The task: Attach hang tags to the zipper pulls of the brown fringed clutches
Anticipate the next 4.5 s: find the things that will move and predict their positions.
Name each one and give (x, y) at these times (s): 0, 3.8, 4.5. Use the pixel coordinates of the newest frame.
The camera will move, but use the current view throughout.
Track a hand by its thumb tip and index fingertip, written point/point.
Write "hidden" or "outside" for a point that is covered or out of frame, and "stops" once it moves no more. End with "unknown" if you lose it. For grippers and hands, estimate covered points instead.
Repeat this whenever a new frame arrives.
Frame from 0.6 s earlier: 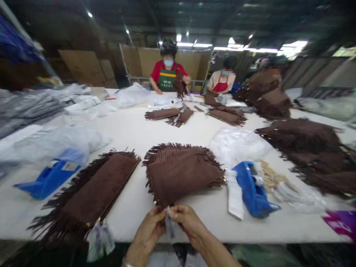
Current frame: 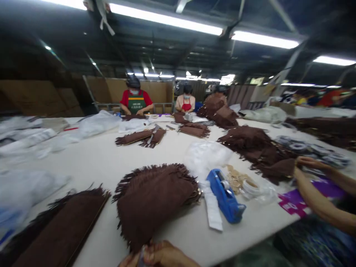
brown fringed clutch: (157, 203) hidden outside
left hand: (151, 238)/(154, 233) outside outside/(46, 255)

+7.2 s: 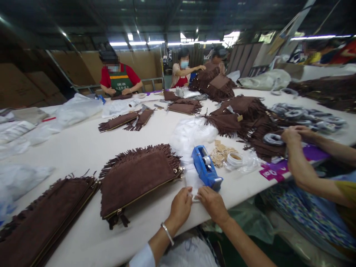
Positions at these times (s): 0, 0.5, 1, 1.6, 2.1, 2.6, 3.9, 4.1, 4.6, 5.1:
small clear plastic sleeve: (194, 192) (195, 193) (157, 239) (116, 254) outside outside outside outside outside outside
left hand: (191, 195)/(193, 190) (183, 191)/(192, 199) (159, 231)/(160, 237) (115, 254)/(119, 259) (107, 257)/(107, 264) (104, 261)/outside (105, 261)/outside (107, 259)/outside (107, 259)/(110, 266) (106, 256)/(110, 266)
right hand: (199, 194)/(199, 197) (207, 206)/(202, 199) (160, 219)/(159, 217) (119, 239)/(125, 241) (111, 225)/(118, 225) (100, 230)/(107, 227) (103, 228)/(110, 224) stops

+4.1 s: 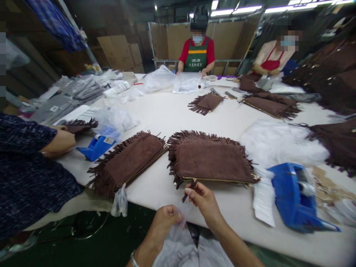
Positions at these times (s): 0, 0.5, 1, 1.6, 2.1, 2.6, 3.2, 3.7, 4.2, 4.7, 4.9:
small clear plastic sleeve: (179, 218) (179, 222) (179, 218) (177, 212) (175, 211) (177, 209) (187, 204) (189, 198) (191, 196) (191, 191) (192, 194)
left hand: (184, 214)/(180, 219) (184, 213)/(183, 219) (181, 210)/(180, 218) (182, 213)/(177, 214) (179, 211)/(178, 211) (180, 209)/(178, 209) (190, 203)/(190, 204) (191, 197)/(192, 201) (194, 190)/(196, 193) (194, 191)/(192, 187) (195, 190)/(192, 188)
right hand: (187, 190)/(187, 188) (188, 189)/(188, 189) (188, 188)/(189, 189) (189, 188)/(189, 189) (189, 187)/(189, 189) (189, 189)/(190, 190) (191, 189)/(195, 197) (199, 182)/(198, 188) (196, 181)/(197, 186) (197, 188)/(196, 190) (199, 190)/(199, 194)

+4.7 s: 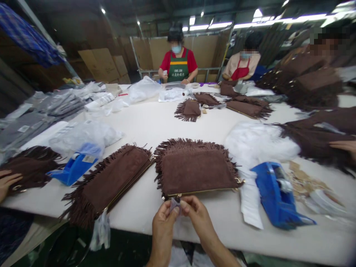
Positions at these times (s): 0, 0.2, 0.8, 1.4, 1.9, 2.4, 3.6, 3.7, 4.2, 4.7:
left hand: (178, 206)/(176, 201) (179, 205)/(177, 201) (175, 203)/(175, 198) (179, 205)/(181, 204) (178, 204)/(180, 203) (174, 205)/(178, 204) (177, 207)/(179, 211) (177, 207)/(179, 208) (179, 208)/(177, 202) (179, 209)/(179, 209)
right hand: (181, 202)/(180, 203) (183, 204)/(184, 208) (183, 198)/(183, 200) (186, 198)/(185, 204) (184, 205)/(182, 201) (182, 210)/(179, 204) (185, 208)/(182, 211) (187, 206)/(182, 201) (182, 205)/(183, 207) (187, 207)/(181, 205)

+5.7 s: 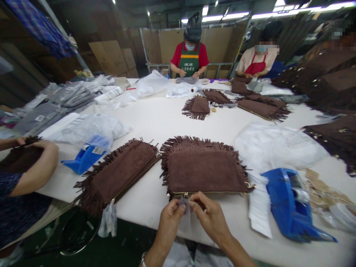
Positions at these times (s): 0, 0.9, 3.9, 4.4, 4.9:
left hand: (185, 205)/(188, 204) (186, 198)/(190, 197) unknown
right hand: (193, 202)/(191, 206) (193, 201)/(193, 201) outside/(343, 244) (333, 251)/(330, 253) (244, 240)/(244, 241)

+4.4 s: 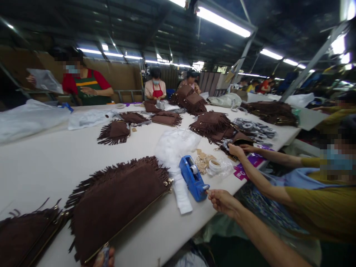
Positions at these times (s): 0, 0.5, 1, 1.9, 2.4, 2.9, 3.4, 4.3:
brown fringed clutch: hidden (115, 200) (110, 204) (109, 204) (109, 204) (112, 203) (117, 200) (125, 197)
small clear plastic sleeve: hidden outside outside outside outside outside outside (117, 262)
right hand: (209, 192)/(209, 194) (170, 234)/(173, 234) (101, 255)/(96, 266) (109, 244)/(101, 244) (112, 243)/(104, 244) (112, 244)/(115, 243) (111, 248)/(112, 254) (116, 251)/(112, 250)

